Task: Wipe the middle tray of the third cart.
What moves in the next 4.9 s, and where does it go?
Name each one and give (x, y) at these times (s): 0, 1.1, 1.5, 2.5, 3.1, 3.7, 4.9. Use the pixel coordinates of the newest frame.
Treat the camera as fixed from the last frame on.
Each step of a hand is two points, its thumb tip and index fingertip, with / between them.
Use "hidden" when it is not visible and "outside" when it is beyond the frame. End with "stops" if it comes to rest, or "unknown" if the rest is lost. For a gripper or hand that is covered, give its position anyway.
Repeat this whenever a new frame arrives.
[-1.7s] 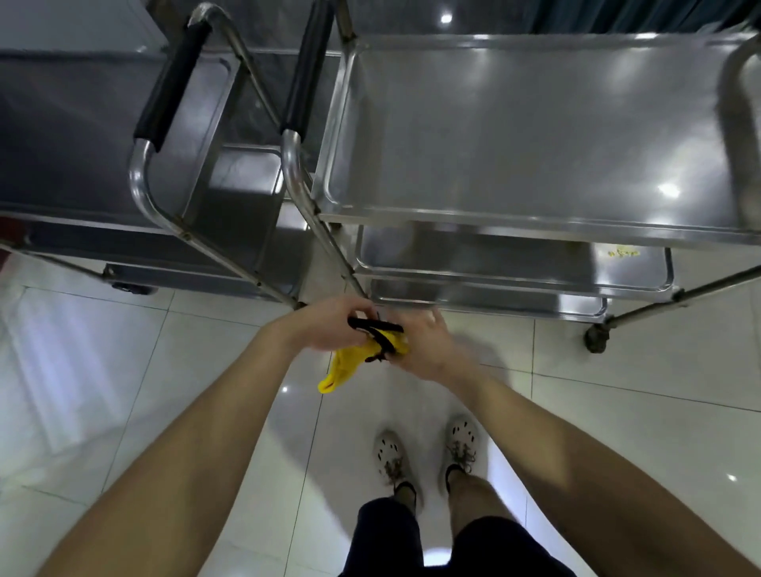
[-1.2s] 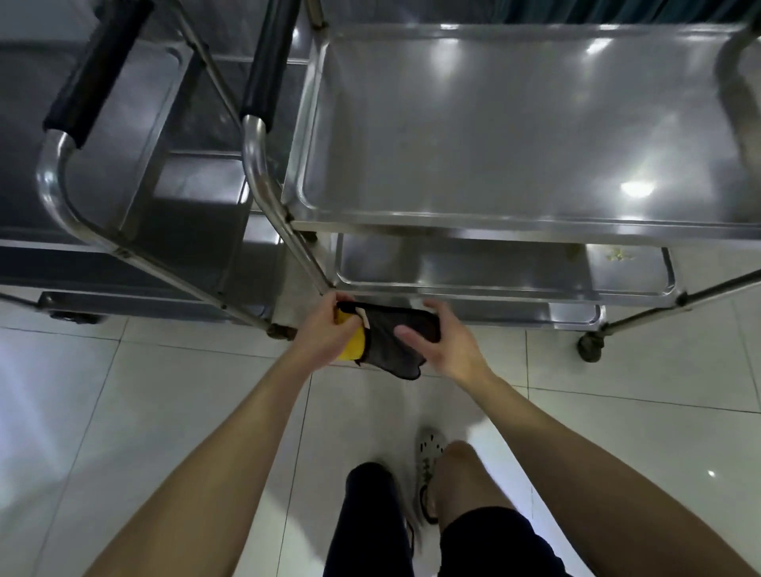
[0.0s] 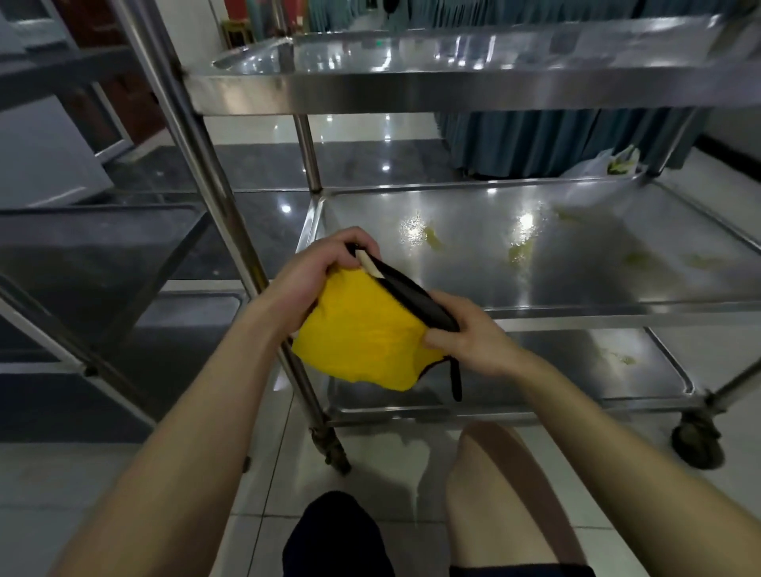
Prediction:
yellow cloth with black trim: (371, 321) (388, 304) (334, 260) (458, 258) (397, 290) (341, 257) (525, 289)
left hand: (356, 267)/(373, 262) (258, 246)/(257, 277) (251, 251)/(253, 281) (235, 229)/(243, 261) (236, 233)/(232, 275) (239, 242)/(242, 268) (402, 292)/(396, 288)
right hand: (420, 333)/(408, 316) (348, 314)/(351, 286) (298, 265)/(306, 244) (423, 258)/(430, 239) (365, 300)/(362, 274) (308, 262)/(317, 241) (488, 292)/(492, 267)

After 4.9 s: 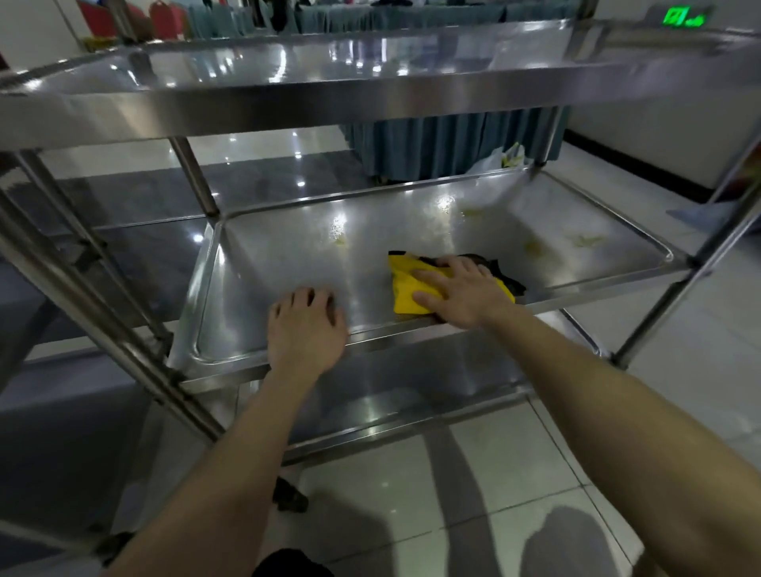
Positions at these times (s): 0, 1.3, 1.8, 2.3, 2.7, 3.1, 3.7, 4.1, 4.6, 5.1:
yellow cloth with black trim: (452, 283) (486, 264) (526, 259) (528, 231) (532, 258) (566, 221) (539, 269) (607, 244) (517, 275) (527, 321)
left hand: (332, 308)/(325, 304) (343, 299)/(323, 303) (446, 279)/(431, 278) (452, 280)/(433, 278) (450, 280)/(432, 276) (449, 279)/(430, 277) (451, 278)/(431, 274) (450, 279)/(431, 276) (450, 271)/(441, 262) (499, 341)/(486, 304)
right hand: (418, 292)/(417, 267) (454, 269)/(457, 247) (504, 266)/(495, 244) (506, 237)/(500, 220) (518, 268)/(498, 249) (542, 228)/(535, 211) (527, 278)/(501, 260) (581, 253)/(569, 233) (507, 322)/(488, 269) (553, 315)/(533, 305)

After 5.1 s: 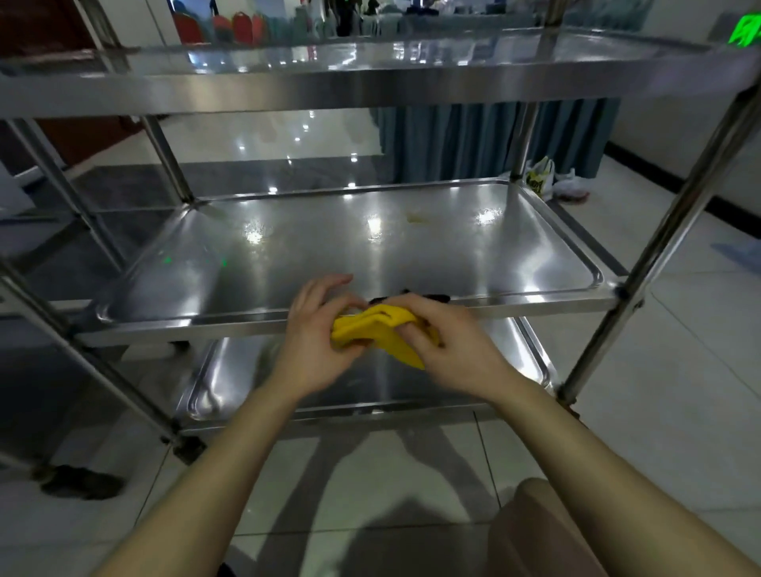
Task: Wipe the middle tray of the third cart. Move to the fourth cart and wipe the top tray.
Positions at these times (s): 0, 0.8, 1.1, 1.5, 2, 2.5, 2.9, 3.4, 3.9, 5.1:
yellow cloth with black trim: (388, 328) (344, 411) (420, 279) outside outside outside outside outside outside (457, 57)
left hand: (365, 345)/(365, 308) (317, 449)/(318, 416) (337, 334)/(350, 280) outside outside outside (704, 6)/(695, 15) (552, 19)/(546, 22) (449, 8)/(443, 15) (476, 67)/(479, 74)
right hand: (400, 324)/(384, 311) (363, 382)/(356, 378) (459, 179)/(499, 236) outside outside outside outside outside outside (433, 42)/(437, 39)

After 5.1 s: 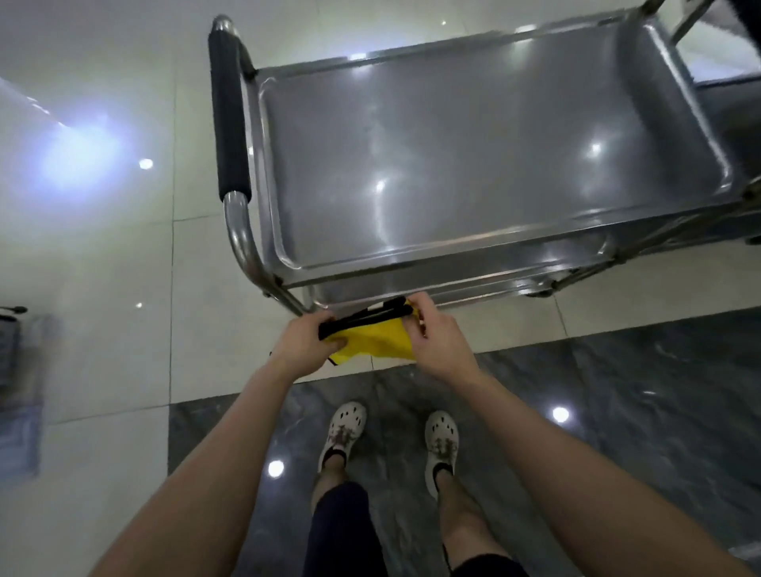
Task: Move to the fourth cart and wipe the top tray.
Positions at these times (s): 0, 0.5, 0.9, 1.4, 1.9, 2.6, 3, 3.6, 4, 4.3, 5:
yellow cloth with black trim: (371, 334) (394, 335) (386, 297) (381, 283) (381, 273) (346, 198) (340, 270) (322, 201) (336, 261) (405, 258) (425, 194)
left hand: (343, 340)/(341, 324) (364, 319)/(362, 310) (364, 274)/(366, 270) (314, 308)/(295, 315) (292, 272)/(295, 293) (291, 273)/(291, 290) (293, 272)/(296, 294) (296, 274)/(303, 294) (293, 273)/(297, 294) (298, 282)/(280, 294) (371, 262)/(360, 249)
right hand: (406, 315)/(402, 307) (427, 325)/(432, 302) (417, 283)/(410, 280) (364, 293)/(363, 270) (359, 285)/(362, 254) (324, 213)/(330, 187) (321, 286)/(318, 259) (300, 217)/(304, 189) (319, 278)/(313, 249) (387, 270)/(387, 243) (403, 203)/(413, 178)

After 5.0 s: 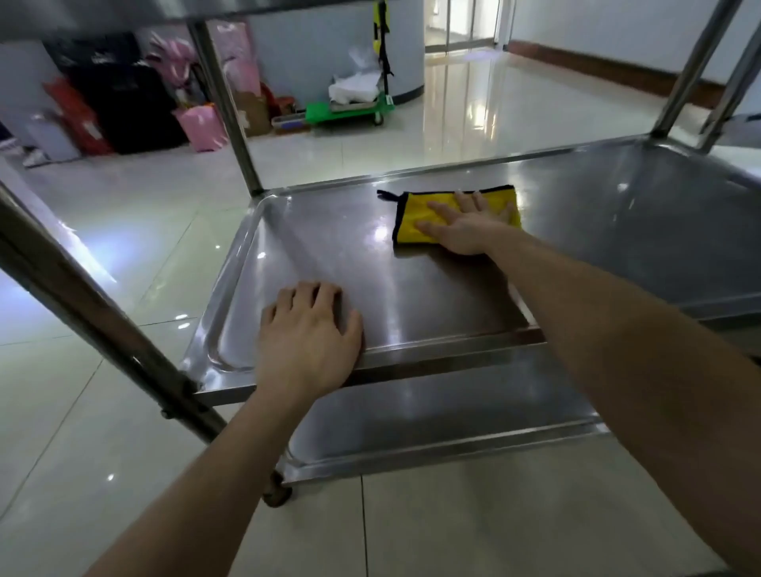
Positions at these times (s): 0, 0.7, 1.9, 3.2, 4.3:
yellow cloth with black trim: (457, 217) (446, 292) (529, 255) (715, 239) (692, 180)
left hand: (352, 308)/(335, 291) (356, 312)/(338, 300) (447, 288)/(429, 281) (555, 243)/(521, 230) (558, 242)/(522, 227)
right hand: (418, 224)/(434, 202) (405, 306)/(408, 270) (499, 272)/(469, 239) (675, 237)/(660, 211) (651, 174)/(658, 162)

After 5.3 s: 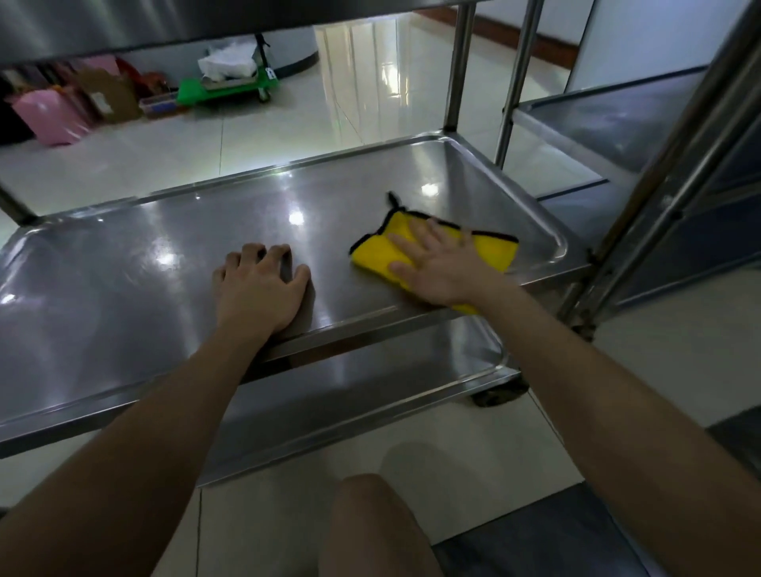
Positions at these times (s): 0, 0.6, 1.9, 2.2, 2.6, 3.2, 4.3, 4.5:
yellow cloth with black trim: (433, 256) (472, 259) (206, 226) (167, 297) (140, 357) (11, 351) outside outside
left hand: (305, 265)/(284, 249) (303, 263)/(287, 252) (96, 362)/(89, 348) (57, 365)/(74, 355) outside outside outside outside
right hand: (391, 260)/(393, 230) (431, 261)/(434, 233) (158, 239)/(166, 217) (116, 320)/(111, 289) (95, 392)/(74, 361) outside (18, 472)/(4, 405) (14, 456)/(6, 409)

